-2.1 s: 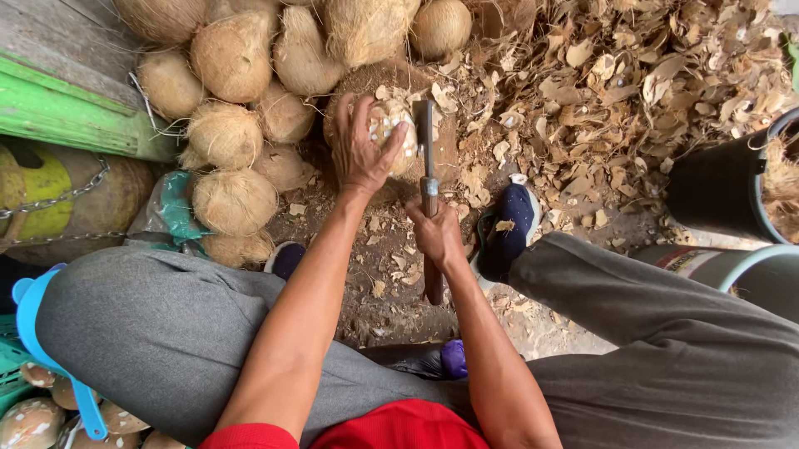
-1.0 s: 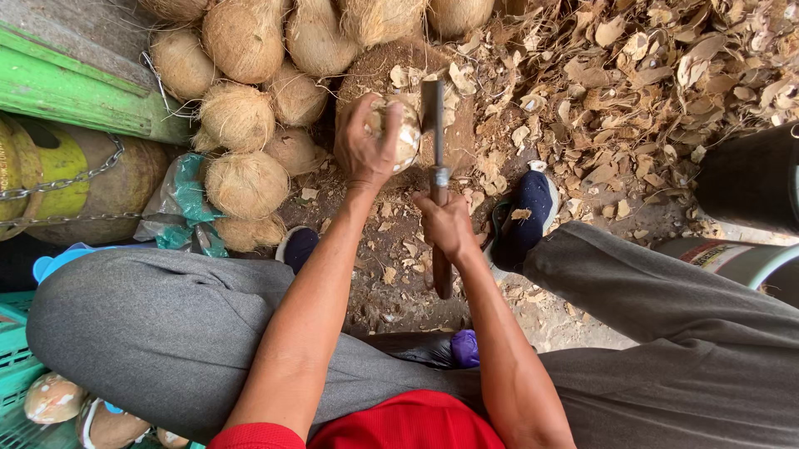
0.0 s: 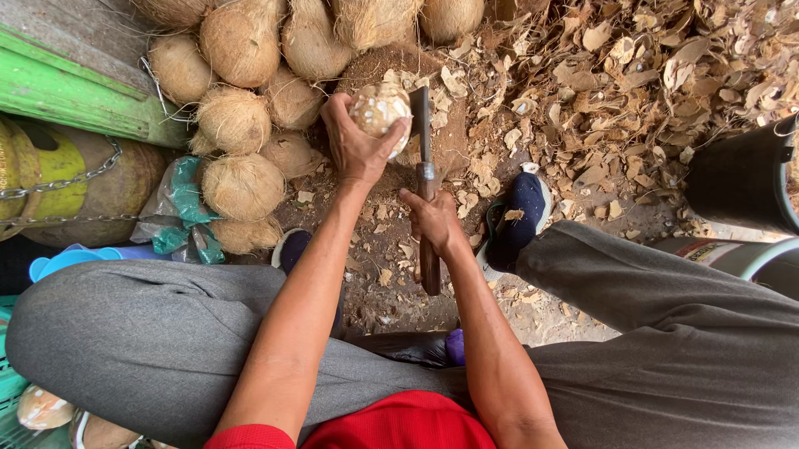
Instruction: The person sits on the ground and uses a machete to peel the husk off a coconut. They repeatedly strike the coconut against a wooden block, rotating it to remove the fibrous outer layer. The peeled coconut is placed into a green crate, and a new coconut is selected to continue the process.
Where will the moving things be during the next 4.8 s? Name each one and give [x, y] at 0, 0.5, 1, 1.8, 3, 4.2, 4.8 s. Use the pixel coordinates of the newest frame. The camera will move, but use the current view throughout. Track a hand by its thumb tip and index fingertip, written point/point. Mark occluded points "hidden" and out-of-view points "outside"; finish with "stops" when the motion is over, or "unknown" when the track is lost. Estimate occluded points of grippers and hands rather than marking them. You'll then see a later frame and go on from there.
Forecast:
partly shelled coconut with white patches: [380, 118] [371, 134] [376, 126] [375, 123] [371, 120] [380, 125] [377, 123]
machete with wooden handle: [426, 172] [445, 162] [441, 166] [421, 173] [420, 172] [438, 170] [431, 167]
left hand: [406, 119]/[353, 98] [376, 115]/[356, 95] [381, 90]/[362, 94] [380, 82]/[358, 90] [360, 75]/[354, 103] [364, 82]/[365, 108] [371, 84]/[367, 106]
right hand: [406, 190]/[415, 204] [428, 176]/[431, 189] [418, 181]/[427, 206] [403, 183]/[411, 203] [401, 186]/[418, 207] [412, 179]/[419, 198] [409, 177]/[416, 199]

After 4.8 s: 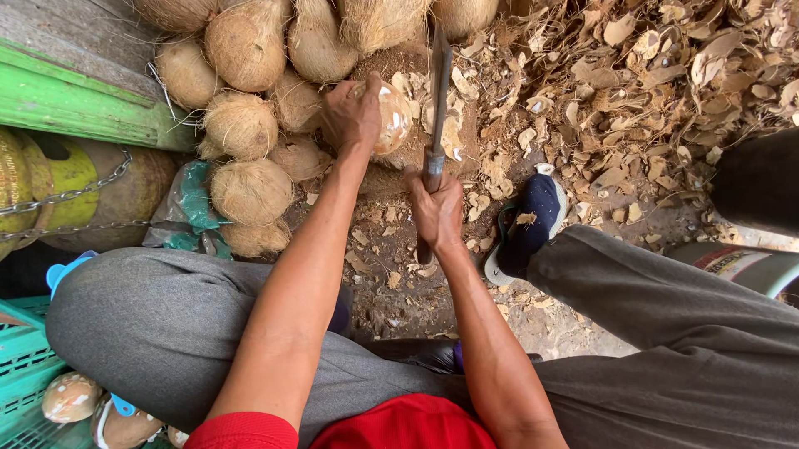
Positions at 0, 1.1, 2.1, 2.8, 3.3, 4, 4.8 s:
machete with wooden handle: [433, 163] [426, 156] [424, 152] [455, 141] [441, 160] [434, 155] [447, 157]
left hand: [372, 78]/[368, 101] [377, 76]/[364, 86] [375, 68]/[362, 85] [374, 70]/[365, 92] [368, 82]/[364, 99] [371, 73]/[364, 92] [379, 76]/[371, 89]
right hand: [410, 174]/[418, 197] [408, 165]/[418, 190] [408, 170]/[419, 191] [422, 161]/[428, 184] [423, 175]/[436, 188] [413, 162]/[419, 185] [422, 172]/[426, 191]

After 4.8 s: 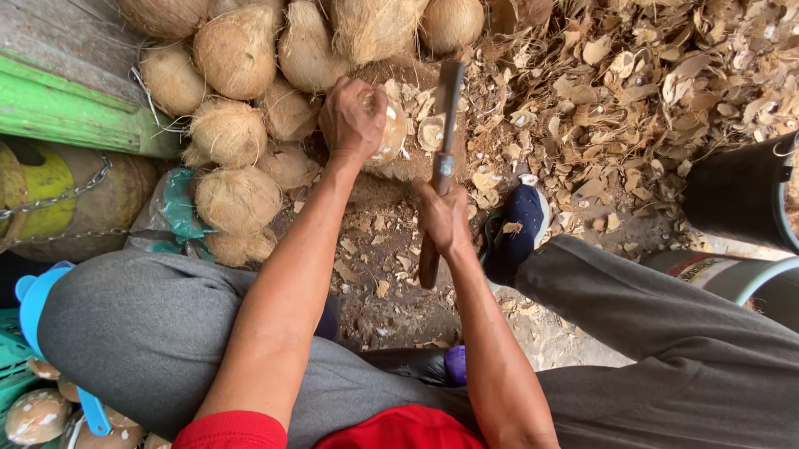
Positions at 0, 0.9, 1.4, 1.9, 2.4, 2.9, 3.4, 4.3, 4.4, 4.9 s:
machete with wooden handle: [444, 166] [412, 162] [425, 162] [417, 174] [464, 147] [418, 175] [431, 175] [421, 170] [421, 173] [437, 168]
left hand: [377, 82]/[368, 95] [361, 89]/[364, 103] [373, 81]/[369, 99] [367, 86]/[367, 99] [377, 113]/[358, 88] [371, 78]/[359, 99] stops
right hand: [419, 181]/[424, 200] [398, 187]/[405, 203] [407, 190]/[410, 206] [394, 193]/[397, 199] [440, 166]/[448, 181] [404, 186]/[412, 204] [407, 179]/[412, 203] [400, 179]/[408, 200] [402, 178]/[409, 196] [416, 193]/[434, 199]

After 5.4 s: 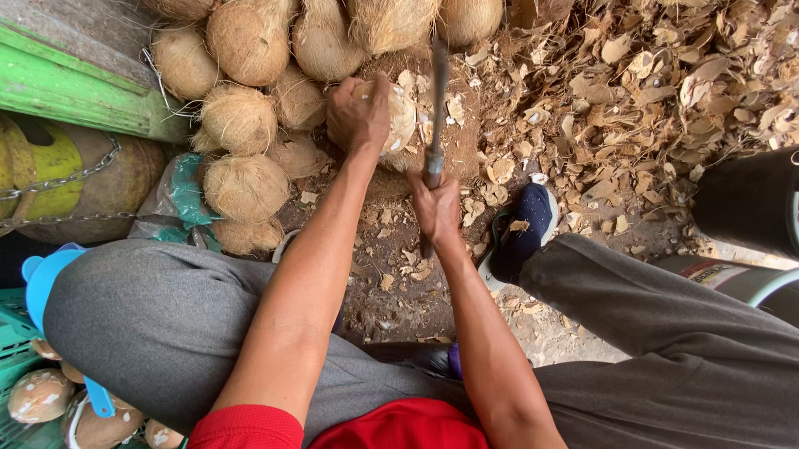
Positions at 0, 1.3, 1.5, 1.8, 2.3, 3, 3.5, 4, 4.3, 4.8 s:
machete with wooden handle: [433, 162] [476, 153] [468, 159] [432, 168] [427, 171] [423, 171] [433, 163] [426, 168] [438, 166] [441, 154]
left hand: [383, 72]/[371, 96] [377, 92]/[374, 90] [390, 90]/[386, 85] [392, 85]/[381, 91] [382, 74]/[373, 89] [382, 74]/[375, 88] [383, 72]/[376, 89] [381, 67]/[373, 84] [382, 74]/[370, 83] [391, 72]/[382, 83]
right hand: [412, 172]/[423, 192] [451, 173]/[445, 188] [439, 170]/[445, 187] [412, 181]/[425, 203] [413, 191]/[417, 199] [408, 180]/[417, 200] [413, 175]/[423, 199] [411, 180]/[418, 199] [419, 182]/[428, 199] [419, 171]/[418, 191]

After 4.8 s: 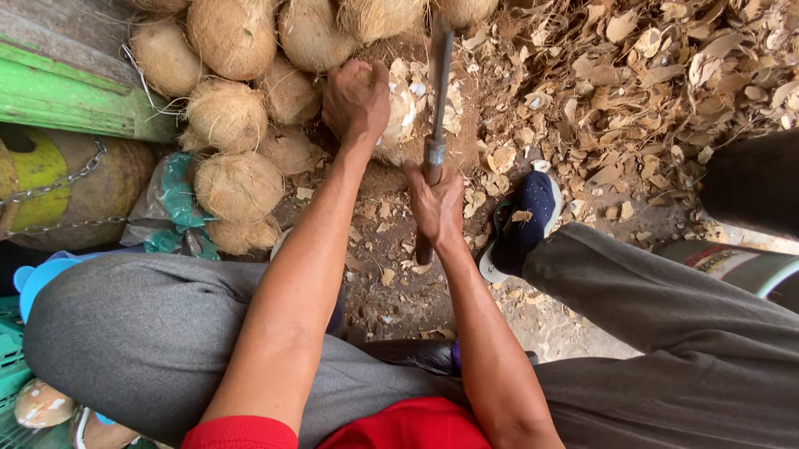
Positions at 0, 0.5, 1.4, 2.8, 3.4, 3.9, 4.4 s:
partly shelled coconut with white patches: [382, 110] [379, 115] [381, 115] [384, 127] [384, 131] [378, 125] [379, 119]
machete with wooden handle: [434, 152] [436, 153] [440, 164] [444, 176] [440, 185] [436, 176] [430, 164]
left hand: [380, 68]/[372, 80] [379, 69]/[370, 81] [387, 72]/[363, 81] [373, 83]/[378, 102] [390, 89]/[373, 89] [386, 81]/[372, 82] [379, 76]/[374, 88]
right hand: [412, 170]/[412, 192] [417, 177]/[419, 192] [414, 180]/[425, 189] [427, 192]/[428, 205] [425, 201]/[431, 218] [414, 187]/[422, 212] [410, 193]/[414, 199]

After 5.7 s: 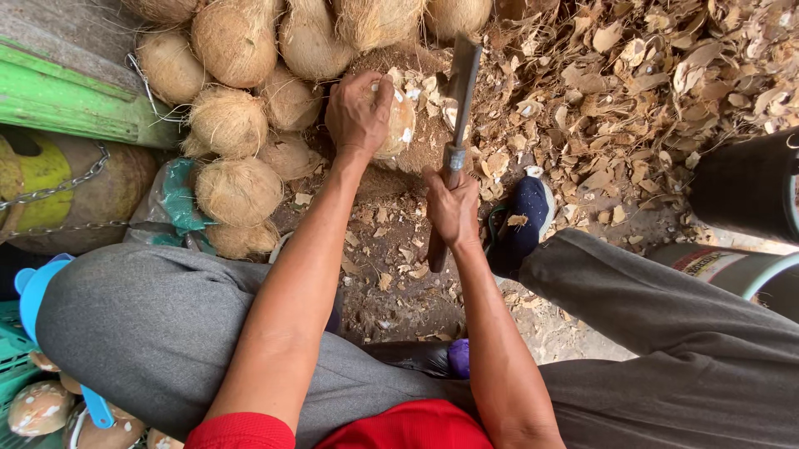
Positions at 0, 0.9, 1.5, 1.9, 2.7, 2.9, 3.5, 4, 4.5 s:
partly shelled coconut with white patches: [382, 121] [377, 119] [383, 120] [383, 113] [372, 120] [380, 123] [365, 118] [379, 128] [381, 123]
machete with wooden handle: [454, 158] [422, 166] [430, 168] [468, 147] [445, 156] [430, 167] [424, 173] [442, 168] [433, 172]
left hand: [389, 78]/[379, 84] [387, 78]/[379, 86] [408, 100]/[379, 81] [408, 131]/[376, 56] [385, 83]/[370, 89] [398, 99]/[384, 95] [381, 128]/[345, 67] [382, 89]/[374, 97] [382, 88]/[377, 106]
right hand: [425, 173]/[430, 193] [409, 178]/[415, 197] [410, 182]/[421, 195] [443, 163]/[447, 179] [418, 173]/[423, 194] [407, 171]/[415, 197] [403, 192]/[413, 208] [425, 185]/[430, 206] [419, 185]/[422, 201]

